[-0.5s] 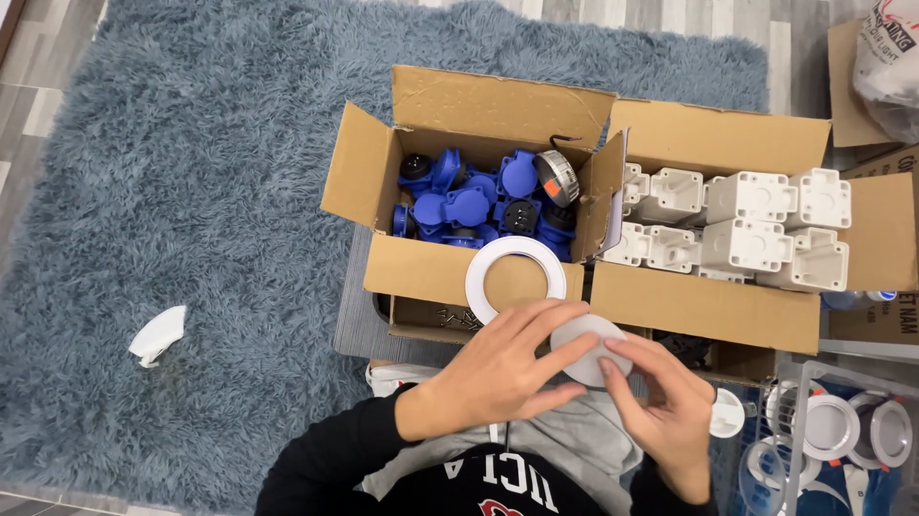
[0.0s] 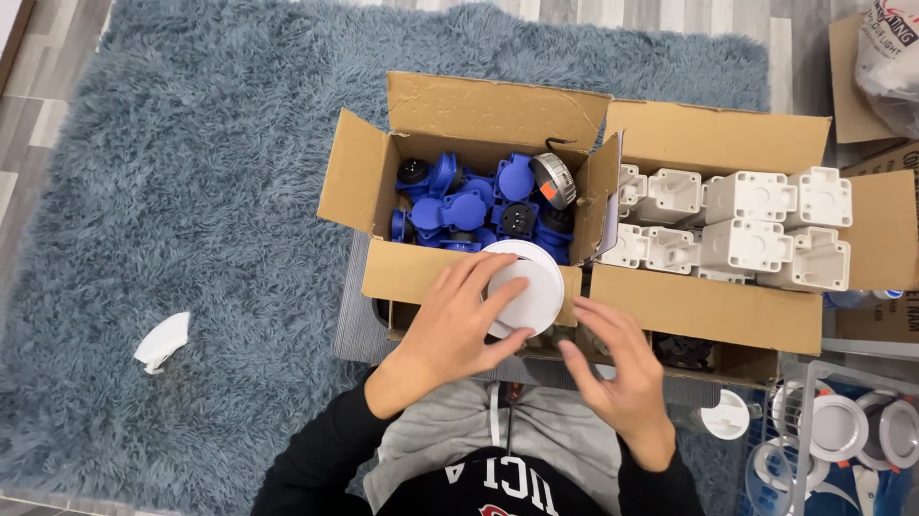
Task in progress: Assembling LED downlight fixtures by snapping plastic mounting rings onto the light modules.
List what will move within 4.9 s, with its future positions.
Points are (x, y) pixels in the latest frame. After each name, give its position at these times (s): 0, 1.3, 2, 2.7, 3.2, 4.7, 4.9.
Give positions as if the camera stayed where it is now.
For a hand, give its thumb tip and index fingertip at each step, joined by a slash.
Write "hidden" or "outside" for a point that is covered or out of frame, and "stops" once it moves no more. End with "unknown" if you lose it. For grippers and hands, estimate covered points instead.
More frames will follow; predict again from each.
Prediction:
finned metal LED module: (553, 179) (553, 179) (553, 179) (548, 173) (556, 292) (518, 279) (517, 281)
left hand: (531, 328)/(520, 284) (518, 314)/(514, 278) (534, 259)/(537, 208) (544, 209)/(553, 156) (523, 325)/(553, 271) (512, 305)/(512, 256) (510, 305)/(510, 257)
right hand: (564, 343)/(577, 313) (531, 339)/(546, 306) (535, 333)/(550, 305) (568, 336)/(585, 306) (600, 319)/(615, 263) (543, 286)/(550, 266) (542, 287)/(549, 267)

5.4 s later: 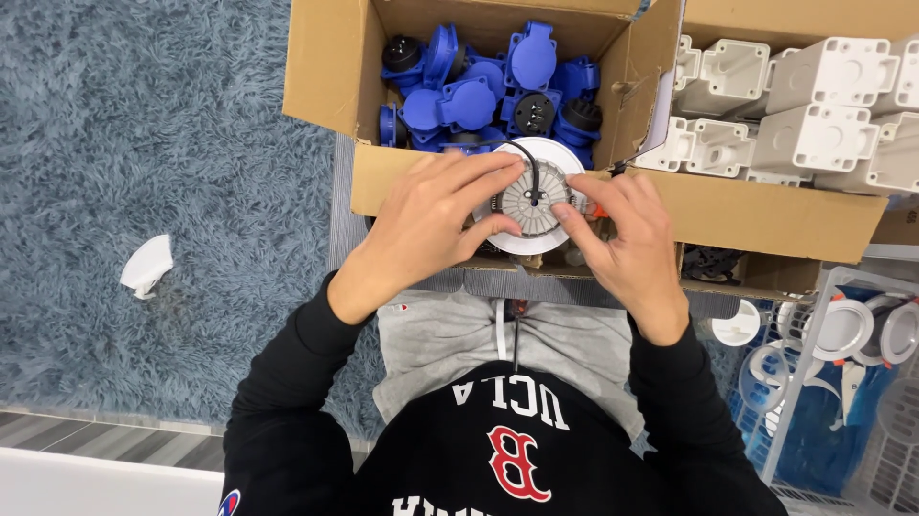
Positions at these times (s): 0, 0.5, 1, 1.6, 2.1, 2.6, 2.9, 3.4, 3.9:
white plastic mounting ring: (530, 196) (540, 195) (570, 255) (627, 333) (623, 350) (609, 374) (627, 372) (672, 385) outside
finned metal LED module: (533, 198) (537, 197) (556, 257) (593, 339) (589, 350) (582, 378) (604, 384) (666, 396) outside
left hand: (523, 226)/(524, 173) (526, 235)/(569, 171) (554, 297)/(592, 231) (602, 377)/(606, 282) (594, 384)/(602, 295) (589, 412)/(596, 340) (592, 413)/(598, 337) (625, 428)/(641, 352) (596, 367)/(613, 330)
right hand: (556, 207)/(567, 182) (553, 204)/(567, 177) (593, 257)/(642, 200) (602, 392)/(634, 278) (612, 398)/(649, 271) (611, 395)/(620, 276) (627, 418)/(624, 293) (696, 422)/(680, 317) outside

